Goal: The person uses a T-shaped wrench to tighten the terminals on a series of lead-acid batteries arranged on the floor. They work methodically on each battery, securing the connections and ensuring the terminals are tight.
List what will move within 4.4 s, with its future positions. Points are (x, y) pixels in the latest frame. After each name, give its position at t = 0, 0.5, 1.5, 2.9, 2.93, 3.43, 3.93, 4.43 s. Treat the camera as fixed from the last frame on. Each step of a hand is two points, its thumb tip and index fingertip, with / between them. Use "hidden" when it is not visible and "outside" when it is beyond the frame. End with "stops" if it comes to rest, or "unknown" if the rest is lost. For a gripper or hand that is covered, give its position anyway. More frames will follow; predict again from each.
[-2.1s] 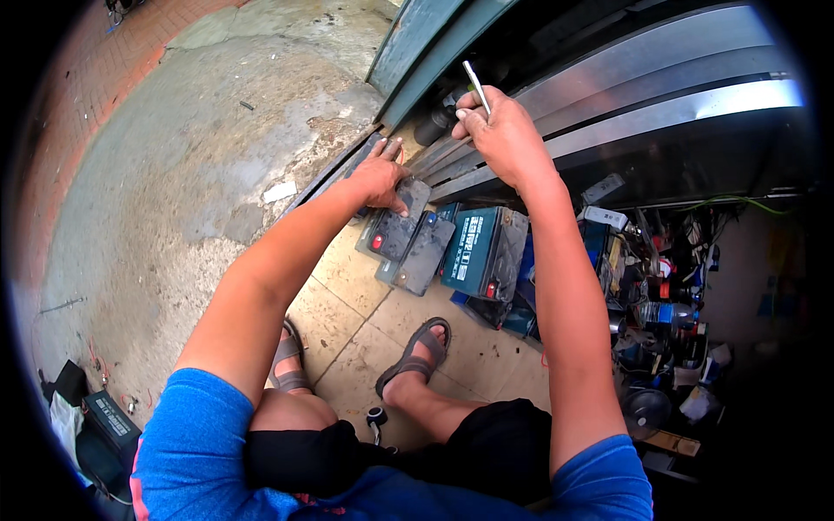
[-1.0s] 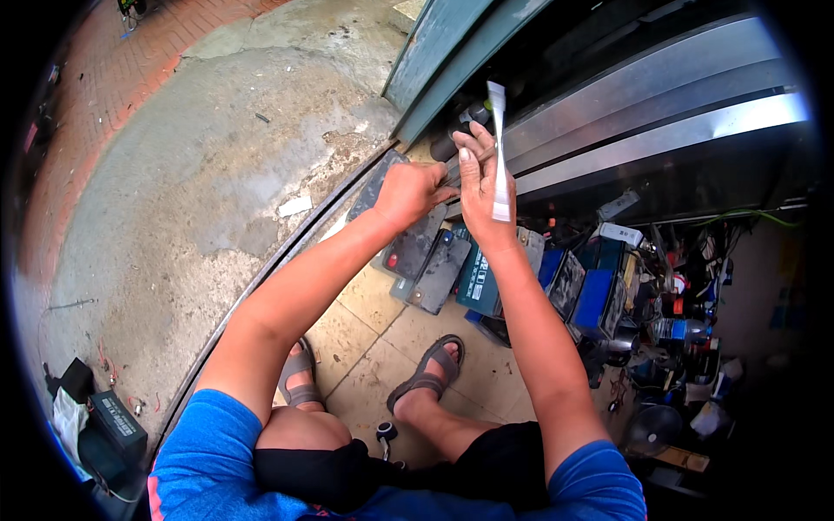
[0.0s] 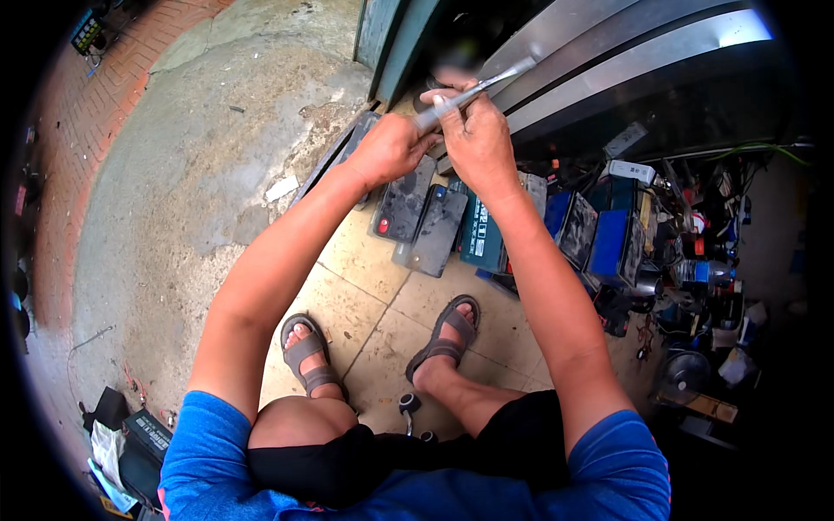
T-shaped metal socket wrench: (467, 96) (467, 106) (460, 118) (451, 153) (451, 153) (488, 181) (506, 195) (503, 190)
left hand: (441, 142)/(438, 130) (433, 145)/(424, 129) (406, 164)/(411, 150) (403, 165)/(418, 155) (403, 166)/(418, 155) (406, 156)/(417, 142) (400, 181)/(411, 175) (385, 170)/(391, 172)
right hand: (442, 98)/(445, 83) (434, 108)/(435, 94) (480, 94)/(468, 80) (517, 120)/(493, 99) (525, 120)/(497, 101) (557, 156)/(527, 166) (613, 198)/(597, 203) (612, 195)/(602, 198)

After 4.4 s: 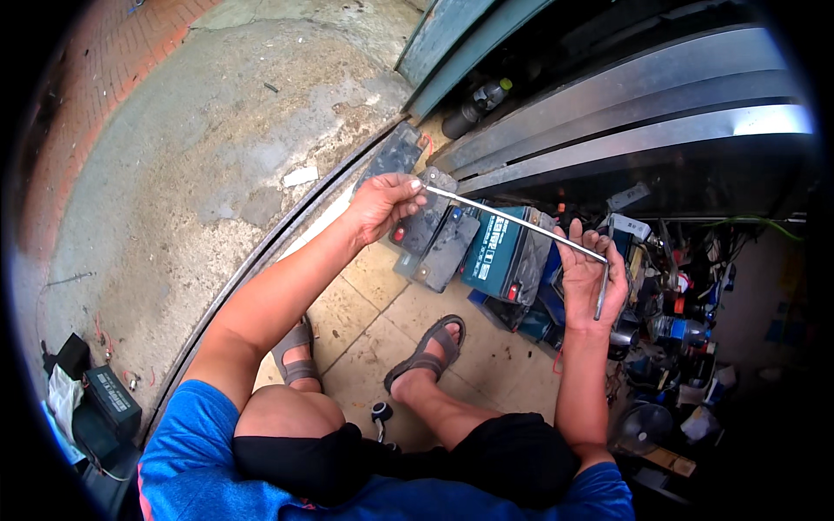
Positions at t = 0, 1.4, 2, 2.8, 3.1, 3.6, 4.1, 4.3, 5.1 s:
T-shaped metal socket wrench: (521, 223) (463, 177) (473, 106) (469, 116) (519, 114) (483, 113) (470, 116) (482, 96) (486, 100)
dusty dark gray lead-acid battery: (390, 156) (404, 149) (407, 149) (410, 156) (407, 159) (389, 188) stops
left hand: (414, 183)/(419, 186) (419, 173)/(388, 143) (416, 178)/(390, 151) (414, 184)/(390, 153) (417, 181)/(395, 142) (463, 138)/(466, 131) (456, 141)/(452, 133) (459, 137)/(449, 127) (455, 133)/(449, 122)
right hand: (615, 244)/(607, 245) (501, 199)/(481, 201) (498, 67)/(502, 63) (469, 82)/(493, 87) (516, 94)/(513, 70) (507, 66)/(484, 97) (475, 88)/(508, 56) (470, 103)/(481, 87) (472, 103)/(475, 96)

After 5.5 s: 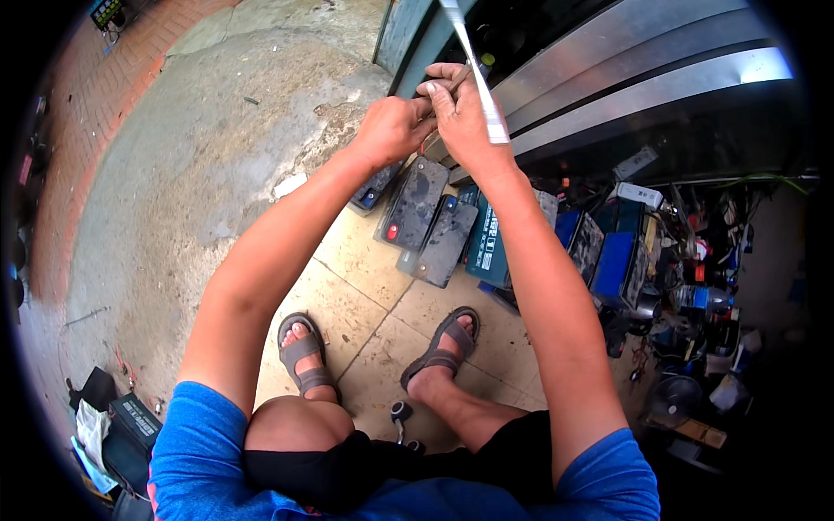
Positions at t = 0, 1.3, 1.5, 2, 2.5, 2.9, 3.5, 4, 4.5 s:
T-shaped metal socket wrench: (456, 83) (413, 97) (421, 102) (445, 109) (529, 217) (533, 249) (538, 254) (545, 267) (558, 270)
short red connector wire: hidden hidden hidden (393, 149) (415, 222) (423, 250) (407, 252) hidden hidden
left hand: (437, 127)/(428, 117) (387, 166)/(385, 135) (388, 163)/(390, 141) (389, 151)/(396, 144) (409, 214)/(420, 217) (412, 237)/(423, 234) (399, 242)/(412, 238) (338, 186)/(349, 198) (370, 154)/(373, 162)
right hand: (430, 86)/(433, 76) (403, 96)/(398, 79) (406, 104)/(400, 87) (427, 106)/(414, 95) (544, 204)/(542, 187) (572, 243)/(573, 227) (585, 253)/(585, 238) (590, 266)/(591, 253) (612, 269)/(611, 255)

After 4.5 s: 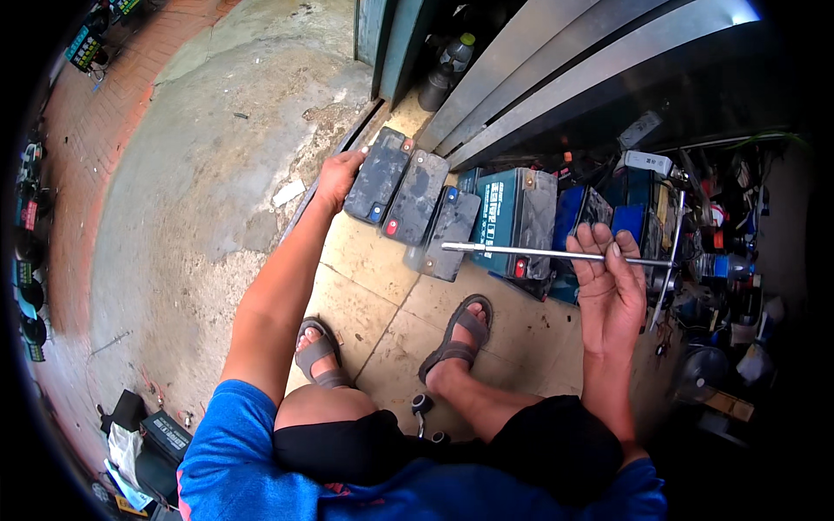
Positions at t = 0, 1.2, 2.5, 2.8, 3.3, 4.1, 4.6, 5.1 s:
T-shaped metal socket wrench: (560, 254) (572, 228) (422, 287) (358, 318) (343, 338) (355, 305) (198, 268) (206, 371)
left hand: (365, 151)/(369, 158) (431, 265)/(430, 270) (271, 424)/(272, 418) (336, 433)/(336, 426) (334, 449)/(328, 441) (327, 454)/(332, 446) (361, 479)/(362, 470) (361, 490)/(356, 488)
right hand: (618, 249)/(617, 233) (628, 226)/(622, 203) (393, 312)/(368, 300) (360, 326)/(353, 320) (344, 345)/(345, 339) (352, 322)/(351, 312) (204, 297)/(203, 280) (212, 387)/(207, 372)

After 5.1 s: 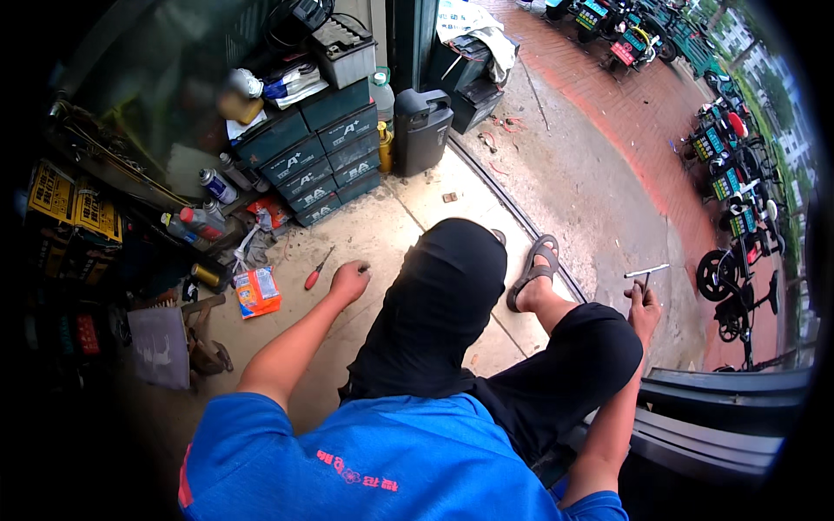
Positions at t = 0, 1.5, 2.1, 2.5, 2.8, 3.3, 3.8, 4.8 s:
T-shaped metal socket wrench: (645, 292) (601, 217) (598, 217) (595, 215) (595, 208) (592, 206) (594, 213) (589, 203)
black battery case with carry handle: (421, 130) (421, 130) (421, 130) (421, 130) (421, 130) (423, 121) (431, 153) (351, 197)
left hand: (369, 273)/(366, 266) (376, 227)/(379, 214) (344, 244)/(340, 227) (364, 266)/(361, 262) (309, 243)/(304, 246) (436, 114)/(433, 101) (430, 152)/(429, 145) (355, 181)/(352, 161)
right hand: (634, 285)/(632, 281) (590, 203)/(586, 202) (590, 202)/(588, 206) (587, 202)/(585, 204) (585, 199)/(581, 199) stops

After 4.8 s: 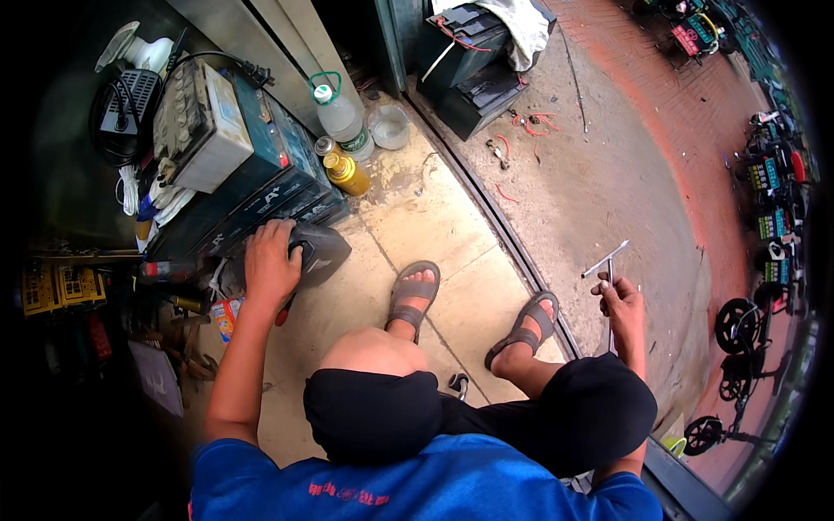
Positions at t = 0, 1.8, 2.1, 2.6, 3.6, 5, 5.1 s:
T-shaped metal socket wrench: (610, 289) (617, 276) (625, 251) (634, 233) (539, 201) (514, 236) (517, 234)
left hand: (295, 250)/(291, 223) (355, 314)/(351, 312) (285, 318)/(285, 318) (272, 324)/(268, 314) (427, 203)/(431, 191) (429, 245)/(434, 239) (428, 245)/(432, 239)
right hand: (604, 284)/(600, 278) (614, 269)/(609, 265) (617, 252)/(612, 246) (625, 237)/(624, 223) (543, 203)/(539, 193) (520, 246)/(515, 235) (527, 247)/(522, 235)

